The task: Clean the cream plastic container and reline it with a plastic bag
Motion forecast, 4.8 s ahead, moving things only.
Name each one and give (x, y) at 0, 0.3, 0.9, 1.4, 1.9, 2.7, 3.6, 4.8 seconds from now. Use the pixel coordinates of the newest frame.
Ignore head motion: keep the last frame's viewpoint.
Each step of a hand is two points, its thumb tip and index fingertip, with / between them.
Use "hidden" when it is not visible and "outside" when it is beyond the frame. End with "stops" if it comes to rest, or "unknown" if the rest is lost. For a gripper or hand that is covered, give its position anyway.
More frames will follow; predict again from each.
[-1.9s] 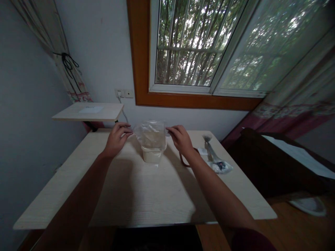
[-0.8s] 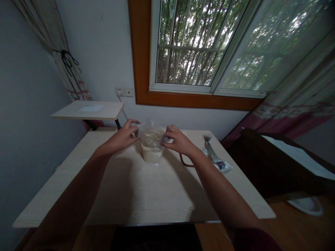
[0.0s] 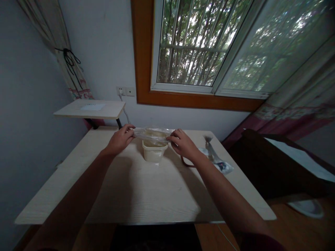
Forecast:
cream plastic container: (154, 148) (154, 148) (154, 148) (154, 148) (154, 148) (152, 147) (148, 154) (150, 156)
clear plastic bag: (153, 136) (154, 139) (154, 139) (154, 140) (154, 140) (153, 141) (148, 149) (150, 152)
left hand: (134, 137)/(135, 136) (131, 141)/(133, 139) (136, 152)/(147, 146) (139, 154)/(143, 156) (138, 151)/(142, 146) (143, 145)/(140, 138) (138, 153)/(136, 138) (139, 149)/(139, 140)
right hand: (173, 142)/(165, 140) (176, 147)/(169, 146) (172, 150)/(163, 147) (174, 151)/(166, 150) (173, 146)/(168, 142) (164, 144)/(163, 145) (162, 145)/(160, 138) (164, 141)/(164, 142)

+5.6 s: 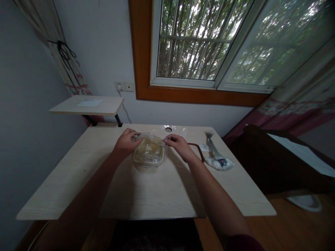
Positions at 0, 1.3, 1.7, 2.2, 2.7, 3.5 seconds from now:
left hand: (142, 138)/(141, 135) (135, 151)/(135, 143) (135, 156)/(133, 145) (130, 157)/(130, 151) (133, 168)/(136, 165) (133, 171)/(137, 170)
right hand: (165, 141)/(165, 142) (166, 156)/(165, 146) (167, 161)/(167, 149) (170, 160)/(169, 153) (165, 168)/(161, 166) (166, 170)/(163, 168)

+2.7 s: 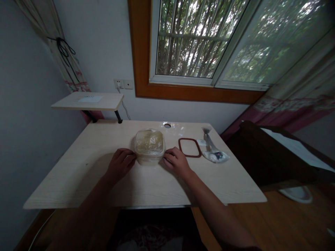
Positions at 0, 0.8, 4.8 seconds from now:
left hand: (134, 160)/(137, 157) (133, 163)/(137, 162) (143, 164)/(144, 143)
right hand: (164, 159)/(161, 158) (165, 162)/(162, 160) (151, 166)/(152, 143)

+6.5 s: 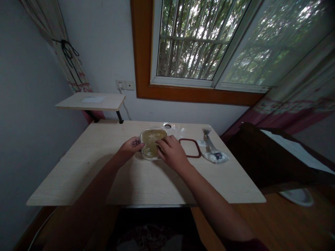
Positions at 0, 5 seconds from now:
cream plastic container: (154, 144) (161, 151)
clear plastic bag: (153, 143) (159, 148)
left hand: (145, 145)/(140, 145) (150, 149)/(145, 152)

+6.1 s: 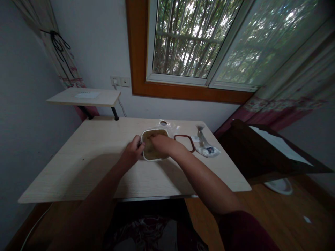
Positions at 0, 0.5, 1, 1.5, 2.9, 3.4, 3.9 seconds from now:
cream plastic container: (155, 144) (151, 144) (145, 141) (142, 140) (142, 143) stops
clear plastic bag: (152, 145) (149, 145) (145, 141) (142, 140) (143, 143) stops
left hand: (144, 144)/(140, 146) (141, 143)/(137, 144) (134, 139)/(129, 142) (132, 137)/(127, 140) (132, 138)/(128, 140) stops
right hand: (153, 145)/(149, 143) (155, 142)/(151, 142) (160, 141)/(162, 141) (158, 143)/(157, 144) (159, 128)/(160, 133) (159, 127)/(151, 127) (163, 132)/(159, 131)

